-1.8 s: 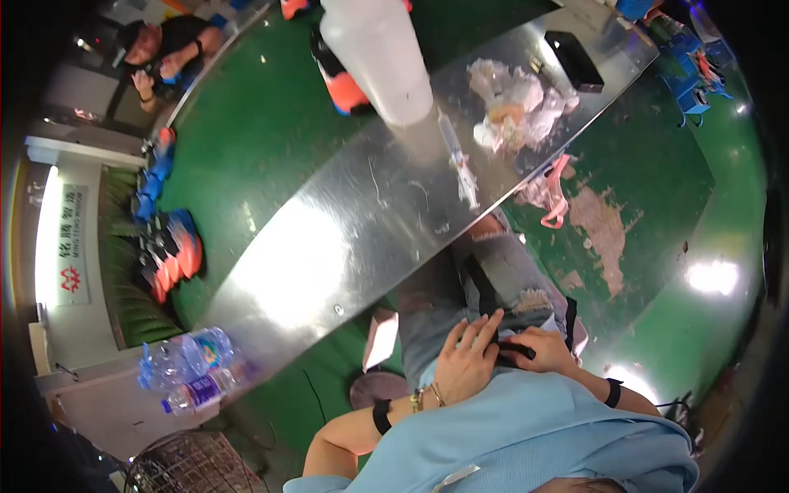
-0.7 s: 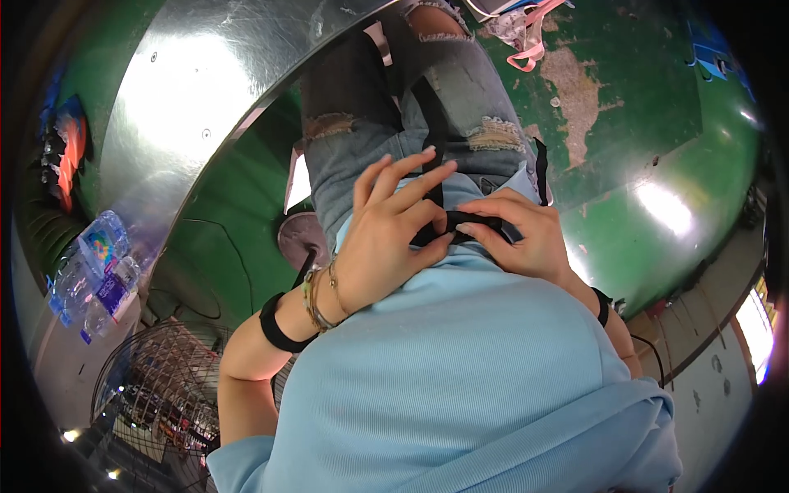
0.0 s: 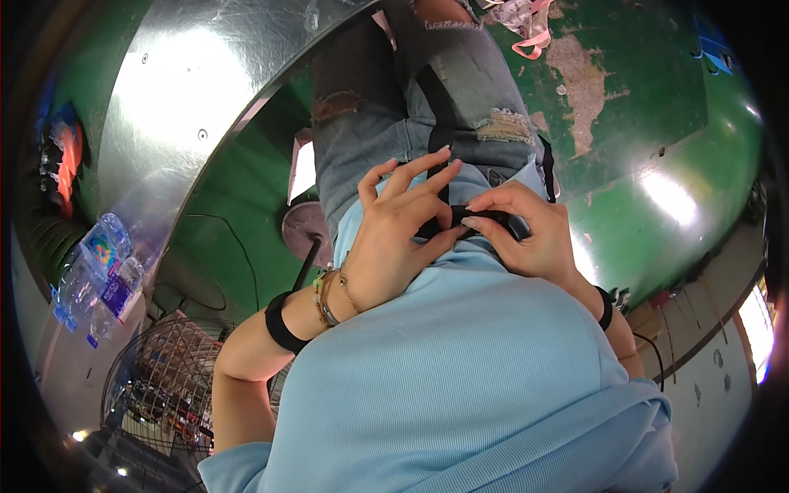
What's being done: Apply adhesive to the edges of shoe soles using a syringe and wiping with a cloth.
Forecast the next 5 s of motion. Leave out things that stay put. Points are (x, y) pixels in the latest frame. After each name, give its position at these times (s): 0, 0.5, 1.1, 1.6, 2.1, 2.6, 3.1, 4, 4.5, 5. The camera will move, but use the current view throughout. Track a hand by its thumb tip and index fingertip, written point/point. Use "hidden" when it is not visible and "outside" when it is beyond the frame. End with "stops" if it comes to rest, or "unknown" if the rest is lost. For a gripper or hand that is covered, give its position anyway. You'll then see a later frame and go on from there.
left hand: (455, 236)/(435, 232) (450, 239)/(435, 239) (451, 239)/(470, 222) (426, 252)/(442, 237) (460, 243)/(471, 218) (495, 231)/(491, 219) (510, 243)/(514, 224) (505, 256)/(527, 236) (506, 259)/(535, 238) (506, 265)/(537, 252)
right hand: (477, 218)/(479, 203) (477, 224)/(487, 213) (529, 268)/(536, 242) (531, 245)/(542, 227) (526, 227)/(532, 213) (536, 247)/(547, 232) (529, 251)/(540, 248) (528, 260)/(539, 266) (527, 256)/(539, 249) (524, 253)/(550, 245)

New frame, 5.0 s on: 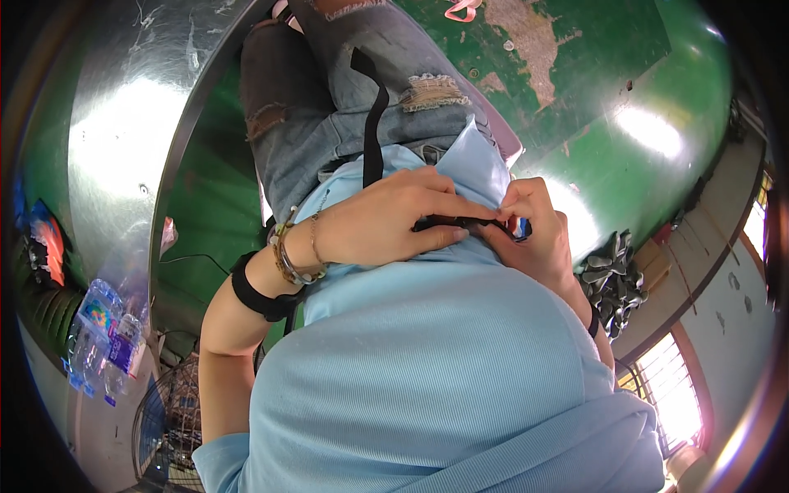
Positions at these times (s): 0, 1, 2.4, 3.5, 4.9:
left hand: (459, 241)/(492, 220) (438, 232)/(433, 224) (437, 215)/(430, 204) (426, 236)/(416, 229) (372, 258)/(357, 230)
right hand: (483, 223)/(507, 209) (483, 222)/(498, 226) (476, 232)/(483, 210) stops

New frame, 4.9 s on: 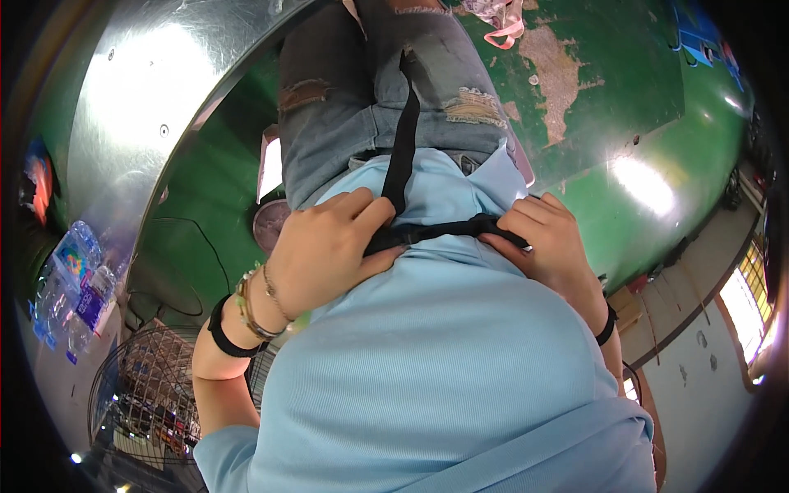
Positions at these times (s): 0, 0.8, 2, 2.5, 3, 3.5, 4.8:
left hand: (392, 257)/(385, 226) (367, 236)/(360, 214) (472, 233)/(487, 222) (469, 230)/(500, 201) (486, 230)/(481, 230) (476, 231)/(494, 221) (472, 232)/(465, 224)

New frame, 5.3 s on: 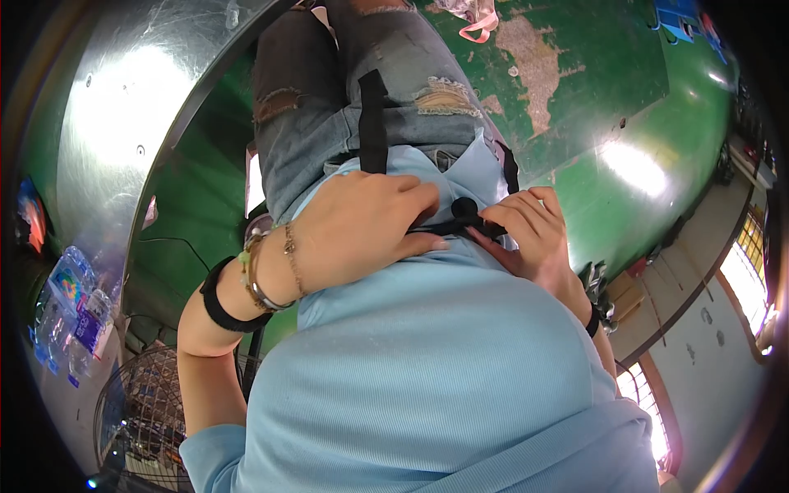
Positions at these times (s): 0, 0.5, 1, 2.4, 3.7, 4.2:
left hand: (440, 230)/(424, 214) (407, 257)/(395, 228) (400, 232)/(395, 224) (404, 221)/(402, 208) (379, 251)/(389, 204) (423, 239)/(435, 197)
right hand: (479, 233)/(489, 218) (473, 237)/(481, 212) (463, 239)/(451, 203) (481, 238)/(472, 201) (477, 236)/(463, 205) (489, 235)/(484, 211)

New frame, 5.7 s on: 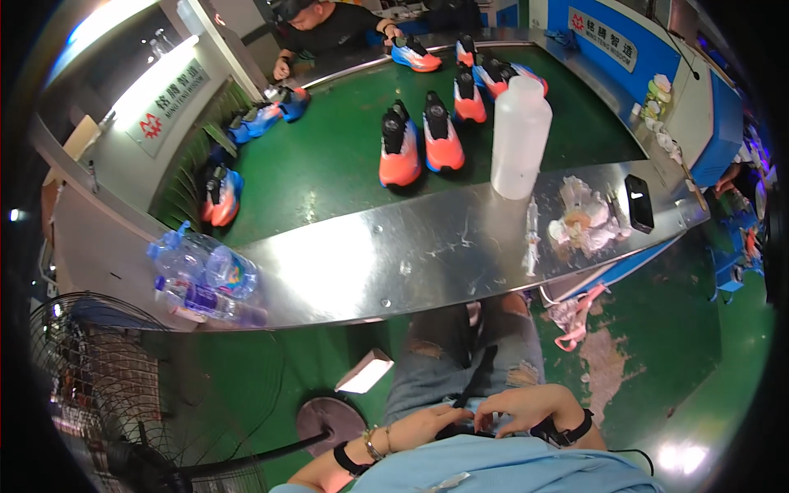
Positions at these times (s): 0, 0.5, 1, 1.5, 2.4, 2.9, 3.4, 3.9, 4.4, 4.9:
left hand: (455, 439)/(471, 417) (454, 430)/(461, 412) (454, 418)/(471, 409) (455, 413)/(467, 405) (464, 441)/(478, 432) (459, 446)/(474, 438) (456, 420)/(468, 409) (460, 400)/(473, 391) (395, 325)/(400, 319) (439, 359)/(433, 353)
right hand: (499, 436)/(482, 428) (479, 417)/(472, 409) (482, 397)/(476, 385) (438, 367)/(435, 356) (539, 322)/(538, 315) (551, 322)/(551, 318) (513, 329)/(515, 318) (503, 282)/(515, 241) (503, 275)/(515, 246) (539, 286)/(546, 253)

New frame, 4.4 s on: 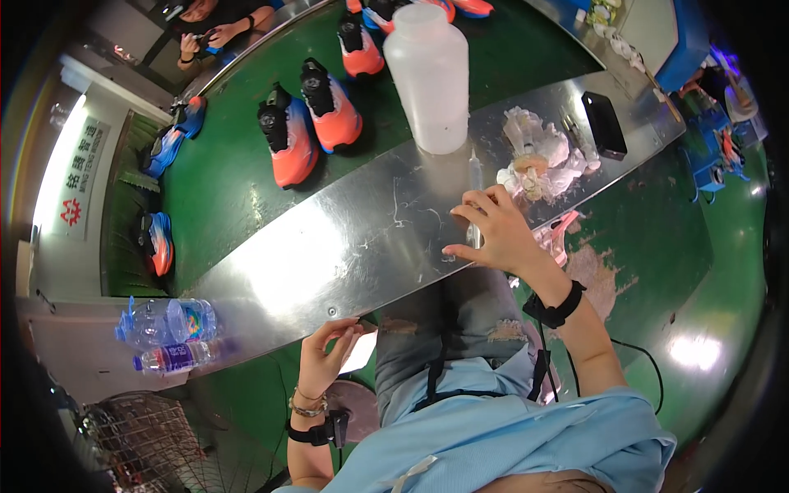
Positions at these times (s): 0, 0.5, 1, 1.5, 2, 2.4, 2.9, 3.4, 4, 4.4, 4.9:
tan and white wiping cloth wad: (530, 169) (530, 169) (536, 176) (530, 162) (507, 203) (520, 235) (579, 162) (588, 196) (603, 197) (592, 158) (582, 190)
orange and blue sneaker: (287, 139) (287, 139) (287, 139) (287, 139) (287, 139) (287, 139) (287, 139) (287, 139) (278, 207) (252, 319) (267, 280)
left hand: (353, 333)/(357, 324) (413, 346)/(406, 340) (407, 355)/(406, 344) (430, 322)/(433, 311) (576, 334)/(614, 328) (559, 325)/(568, 317) (445, 337)/(465, 311) (252, 199)/(265, 202) (260, 215)/(275, 219) (243, 326)/(258, 326) (227, 315)/(238, 306)
right hand: (454, 251)/(461, 214) (498, 259)/(500, 221) (521, 208)/(528, 150) (516, 190)/(509, 143) (490, 237)/(482, 197) (504, 256)/(497, 228) (592, 145)/(564, 139) (607, 189)/(586, 174) (635, 193)/(600, 165) (610, 146)/(580, 127) (597, 183)/(580, 164)

